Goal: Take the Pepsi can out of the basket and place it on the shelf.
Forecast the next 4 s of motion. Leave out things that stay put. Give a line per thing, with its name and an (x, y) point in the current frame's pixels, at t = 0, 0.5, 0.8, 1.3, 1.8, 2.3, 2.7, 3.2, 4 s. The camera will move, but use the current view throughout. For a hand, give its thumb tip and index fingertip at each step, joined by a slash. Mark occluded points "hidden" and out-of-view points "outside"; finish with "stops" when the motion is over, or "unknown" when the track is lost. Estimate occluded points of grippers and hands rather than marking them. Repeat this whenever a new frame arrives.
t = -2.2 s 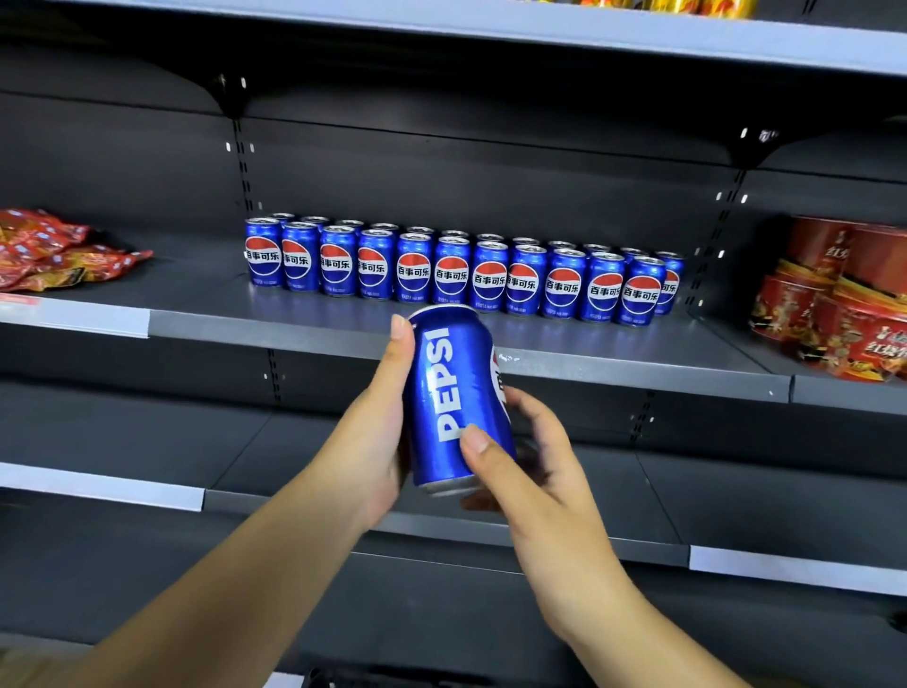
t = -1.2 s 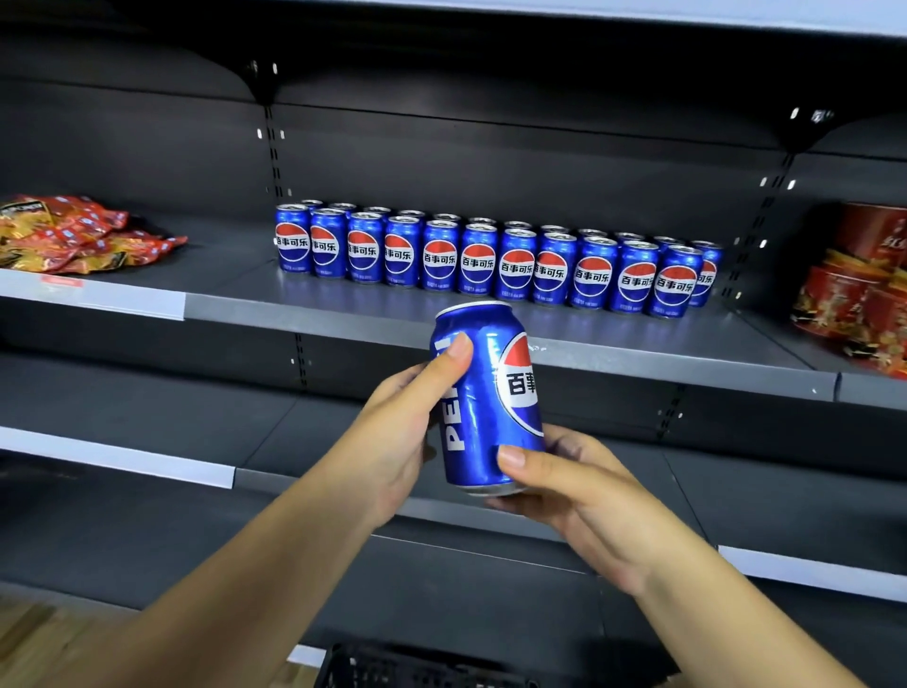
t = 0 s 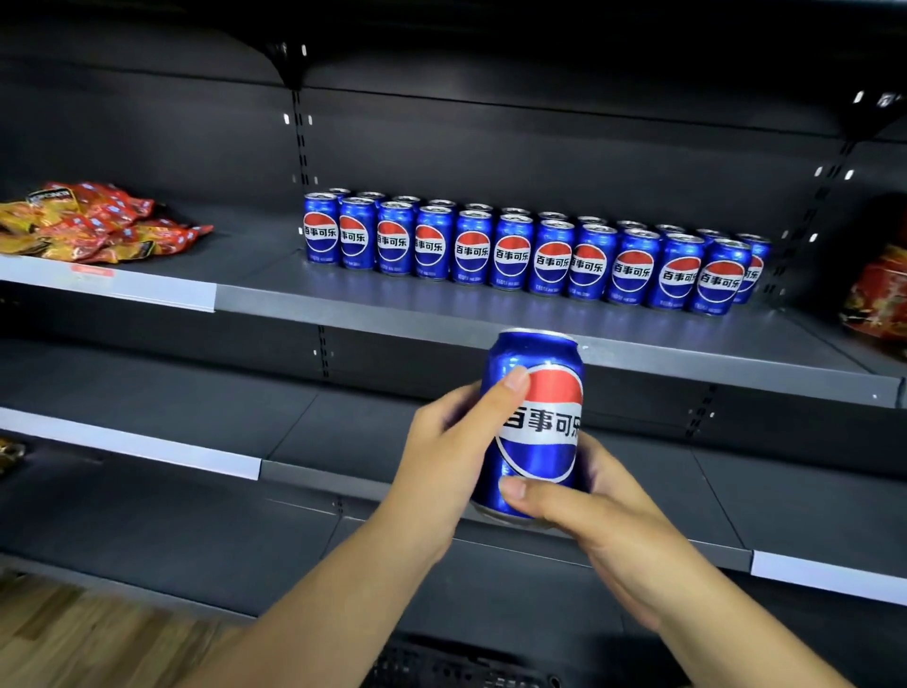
blue Pepsi can: (530, 424) (499, 420) (536, 405) (661, 342) (751, 300) (774, 308) (772, 300) (746, 291) (752, 284)
left hand: (533, 382)/(551, 400) (496, 376)/(516, 390) (501, 358)/(523, 367) (602, 327)/(631, 331) (705, 290)/(717, 303) (737, 302)/(756, 309) (723, 285)/(714, 296) (723, 310)/(715, 312) (730, 320)/(737, 278)
right hand: (510, 510)/(495, 430) (459, 483)/(475, 420) (499, 470)/(518, 408) (636, 387)/(648, 344) (735, 335)/(749, 303) (766, 337)/(770, 311) (762, 328)/(784, 295) (737, 317)/(756, 308) (741, 312)/(775, 305)

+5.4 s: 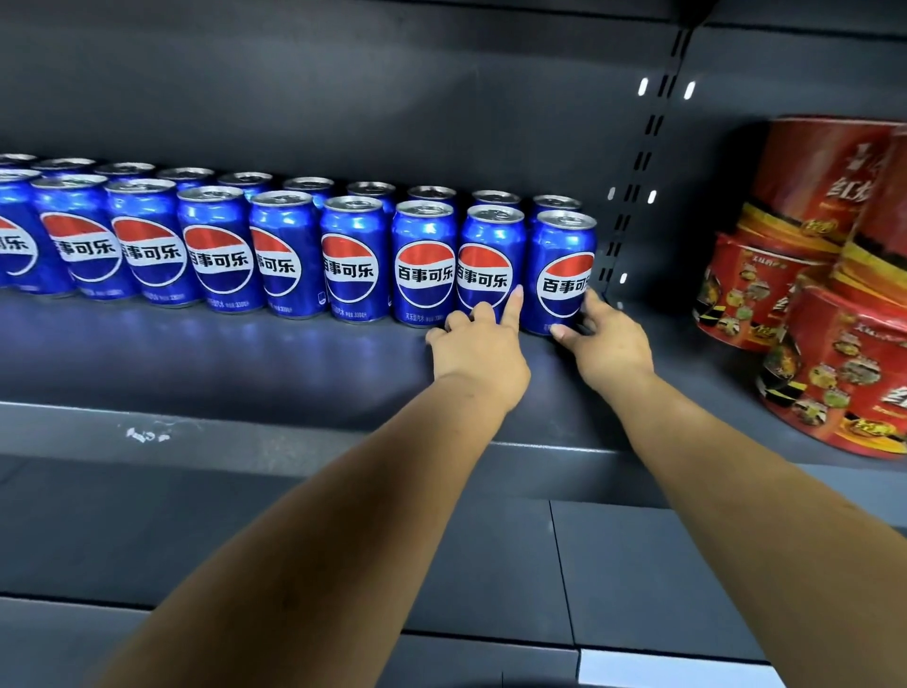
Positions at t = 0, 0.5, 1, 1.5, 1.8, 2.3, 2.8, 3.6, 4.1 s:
left hand: (505, 343)/(511, 274) (486, 351)/(489, 284) (289, 457)/(309, 374) outside outside outside outside outside outside
right hand: (550, 326)/(569, 280) (537, 336)/(558, 307) (328, 451)/(345, 389) outside outside outside outside outside outside

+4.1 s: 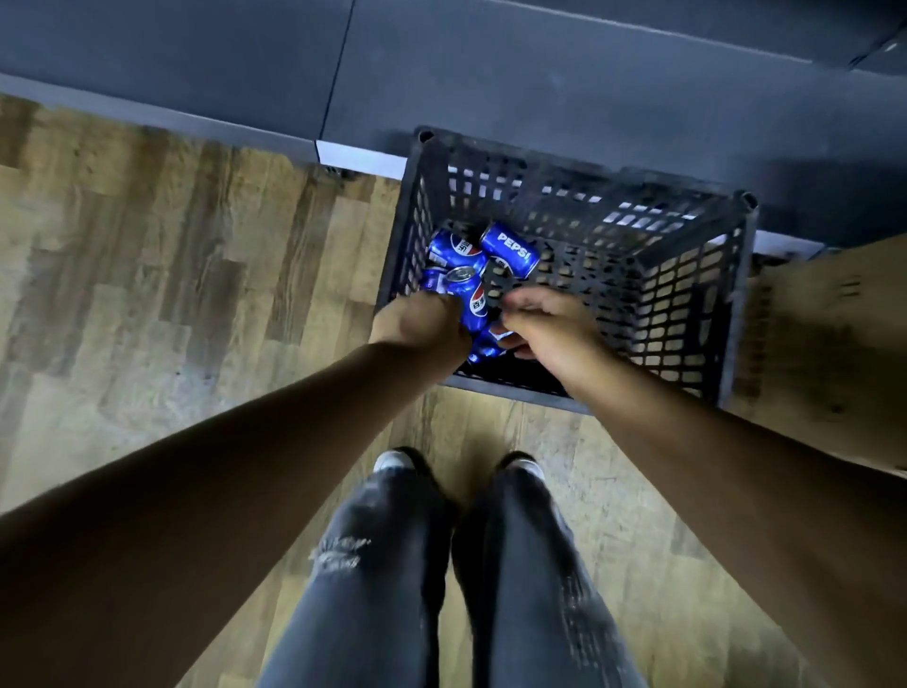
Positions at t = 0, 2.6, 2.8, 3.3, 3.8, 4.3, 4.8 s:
blue Pepsi can: (469, 299) (655, 149) hidden hidden hidden hidden hidden
left hand: (454, 318)/(452, 312) (502, 195)/(469, 227) outside/(447, 95) unknown
right hand: (506, 315)/(495, 301) (566, 212)/(609, 195) unknown

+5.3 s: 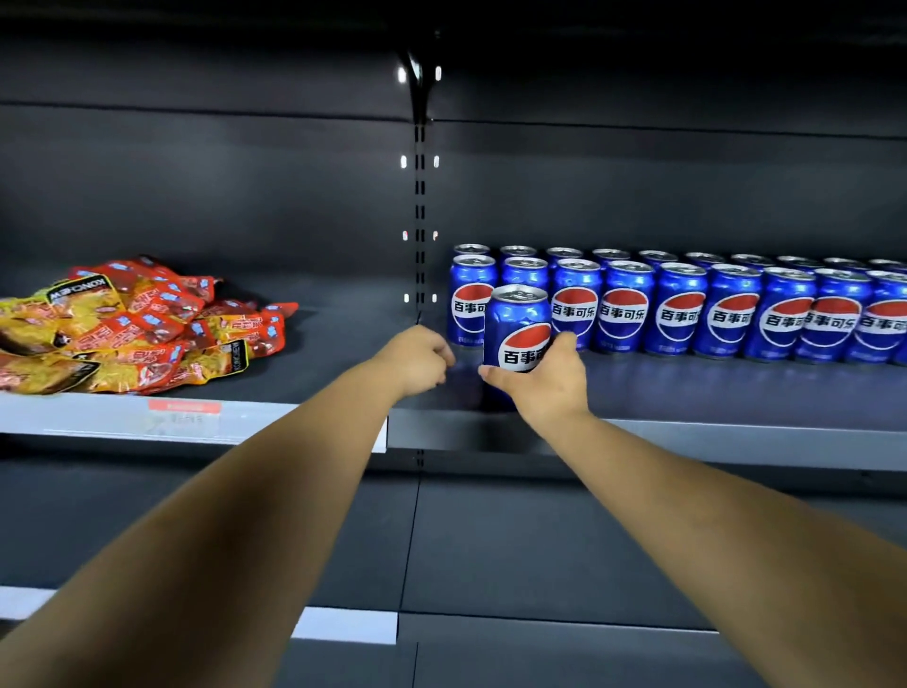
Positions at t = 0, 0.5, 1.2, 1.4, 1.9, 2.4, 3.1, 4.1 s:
blue Pepsi can: (517, 343) (477, 319) (478, 312) (479, 312) (483, 320) (483, 320) hidden hidden
left hand: (426, 370)/(451, 370) (424, 352)/(437, 334) (435, 348)/(436, 342) (430, 350)/(442, 348) (542, 391)/(551, 385) (797, 653)/(784, 622) outside outside
right hand: (480, 367)/(537, 340) (440, 353)/(496, 323) (439, 350)/(509, 316) (447, 348)/(515, 322) (584, 436)/(590, 376) outside/(852, 609) outside outside

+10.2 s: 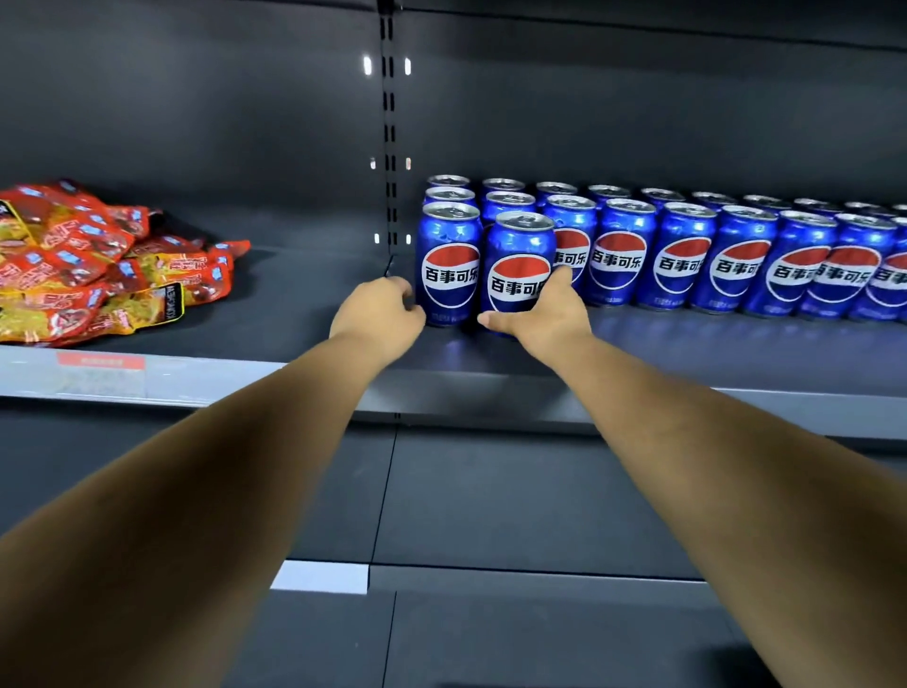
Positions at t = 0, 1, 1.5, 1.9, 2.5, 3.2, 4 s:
left hand: (413, 303)/(409, 296) (440, 299)/(408, 307) (454, 303)/(409, 304) (448, 310)/(409, 297) (430, 312)/(423, 325) (718, 585)/(749, 626) outside
right hand: (482, 313)/(552, 265) (475, 306)/(542, 298) (483, 309)/(530, 301) (473, 310)/(532, 298) (482, 327)/(532, 298) (727, 620)/(704, 561) outside

